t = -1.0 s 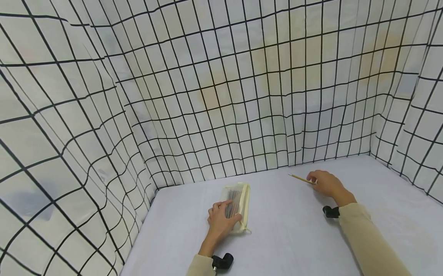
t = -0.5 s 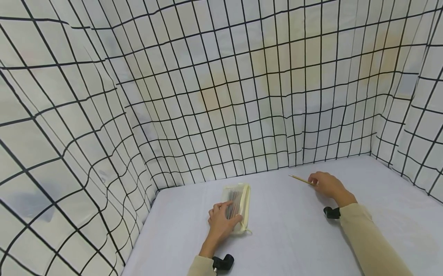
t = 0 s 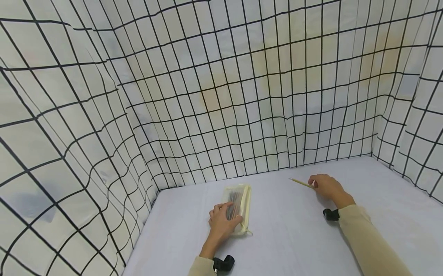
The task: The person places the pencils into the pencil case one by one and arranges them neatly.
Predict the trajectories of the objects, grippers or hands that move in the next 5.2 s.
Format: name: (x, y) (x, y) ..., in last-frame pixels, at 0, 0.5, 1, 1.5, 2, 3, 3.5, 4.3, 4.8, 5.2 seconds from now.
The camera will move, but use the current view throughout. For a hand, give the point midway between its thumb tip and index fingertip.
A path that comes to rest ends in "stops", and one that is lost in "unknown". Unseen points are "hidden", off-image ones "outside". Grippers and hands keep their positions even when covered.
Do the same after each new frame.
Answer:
yellow wooden pencil: (308, 186) (308, 187) (309, 189) (303, 188) (296, 187) (289, 188) (286, 189) (277, 193) (271, 201) (265, 207)
right hand: (303, 187) (303, 190) (298, 188) (292, 187) (286, 186) (278, 184) (275, 184) (267, 189) (260, 196) (254, 202)

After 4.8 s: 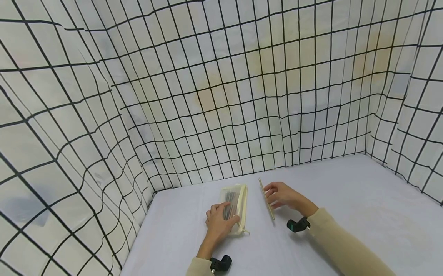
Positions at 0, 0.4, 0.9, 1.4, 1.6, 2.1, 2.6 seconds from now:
yellow wooden pencil: (267, 200) (261, 206) (252, 210) (244, 210) (243, 210) hidden hidden
right hand: (257, 195) (250, 201) (242, 203) (235, 202) stops

